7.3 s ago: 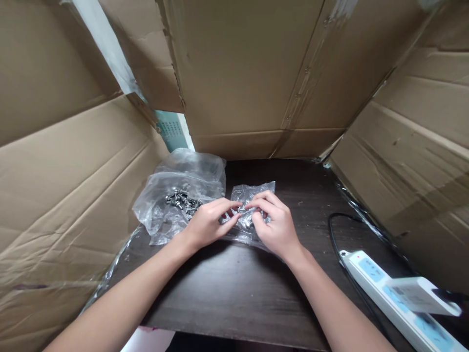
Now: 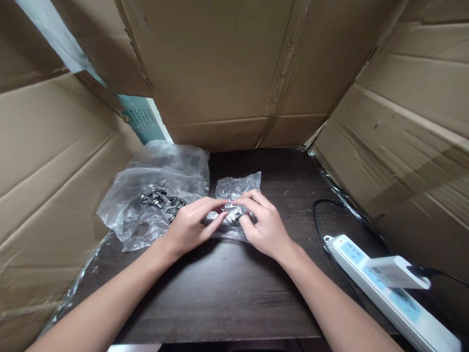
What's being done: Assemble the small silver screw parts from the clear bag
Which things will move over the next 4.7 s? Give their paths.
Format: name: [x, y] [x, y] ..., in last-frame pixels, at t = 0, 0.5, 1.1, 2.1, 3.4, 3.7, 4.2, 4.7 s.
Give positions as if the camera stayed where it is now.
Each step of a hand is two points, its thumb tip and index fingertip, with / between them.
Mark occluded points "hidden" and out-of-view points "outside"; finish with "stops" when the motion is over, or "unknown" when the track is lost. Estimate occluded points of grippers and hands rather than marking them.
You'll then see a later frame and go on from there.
small silver screw part: [229, 206] [229, 207] [229, 208] [229, 208] [221, 206] [222, 206] [220, 209] [219, 209]
left hand: [225, 214]/[230, 204] [225, 214]/[229, 205] [225, 215]/[230, 206] [224, 216]/[229, 207] [218, 212]/[225, 205] [219, 211]/[226, 206] [219, 213]/[221, 211] [218, 212]/[219, 213]
right hand: [246, 213]/[230, 206] [250, 208]/[232, 208] [245, 210]/[231, 207] [242, 211]/[230, 207] [240, 205]/[236, 215] stops

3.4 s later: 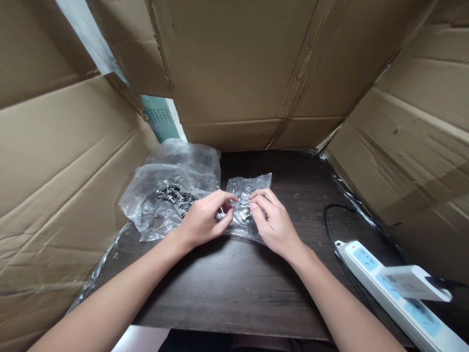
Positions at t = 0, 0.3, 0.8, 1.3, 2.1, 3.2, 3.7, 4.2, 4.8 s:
left hand: [231, 209]/[238, 203] [232, 209]/[239, 204] [232, 211]/[234, 209] [231, 210]/[232, 210] [233, 210]/[231, 210] [236, 210]/[237, 202] stops
right hand: [252, 204]/[248, 213] [252, 203]/[249, 212] [253, 203]/[249, 213] [254, 203]/[250, 213] [253, 204]/[249, 214] [255, 220]/[241, 198] [252, 214]/[243, 215] [258, 214]/[244, 215] [260, 212]/[244, 204]

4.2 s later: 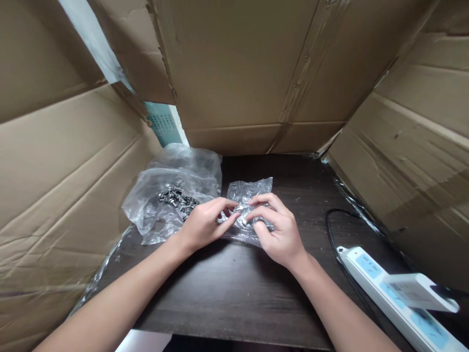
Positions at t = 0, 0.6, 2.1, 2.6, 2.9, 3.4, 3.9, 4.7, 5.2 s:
right hand: [259, 218]/[245, 219] [261, 216]/[245, 208] [258, 218]/[241, 201] [256, 216]/[241, 211] [260, 215]/[244, 209] [262, 213]/[248, 214] [255, 215]/[246, 216] [257, 216]/[244, 219] [249, 217]/[241, 215]

